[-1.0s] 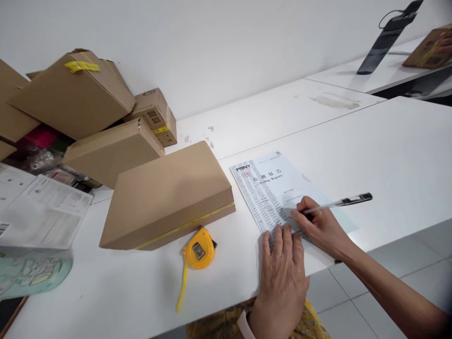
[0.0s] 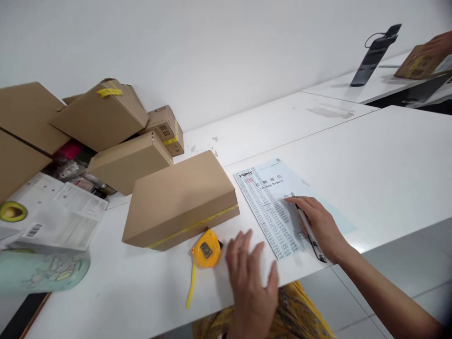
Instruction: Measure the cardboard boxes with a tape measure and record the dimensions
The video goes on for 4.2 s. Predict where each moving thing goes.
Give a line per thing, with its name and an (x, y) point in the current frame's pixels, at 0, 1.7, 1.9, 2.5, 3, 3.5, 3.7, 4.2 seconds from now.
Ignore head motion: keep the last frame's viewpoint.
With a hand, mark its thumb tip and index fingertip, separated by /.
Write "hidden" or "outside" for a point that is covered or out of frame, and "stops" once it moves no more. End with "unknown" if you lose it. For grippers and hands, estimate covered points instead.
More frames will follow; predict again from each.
black and clear pen: (311, 234) (278, 251) stops
yellow tape measure: (207, 250) (100, 212) (109, 212) (105, 221) (100, 232) (185, 274) (194, 268) (210, 272)
left hand: (265, 259)/(266, 244) (90, 198)/(97, 195) (100, 198)/(106, 196) unknown
right hand: (299, 211)/(284, 203) (212, 155)/(223, 167) (206, 164)/(218, 173) (205, 165)/(216, 176) (209, 154)/(218, 164) (174, 155)/(188, 163) (177, 160)/(188, 165) (173, 163)/(187, 164)

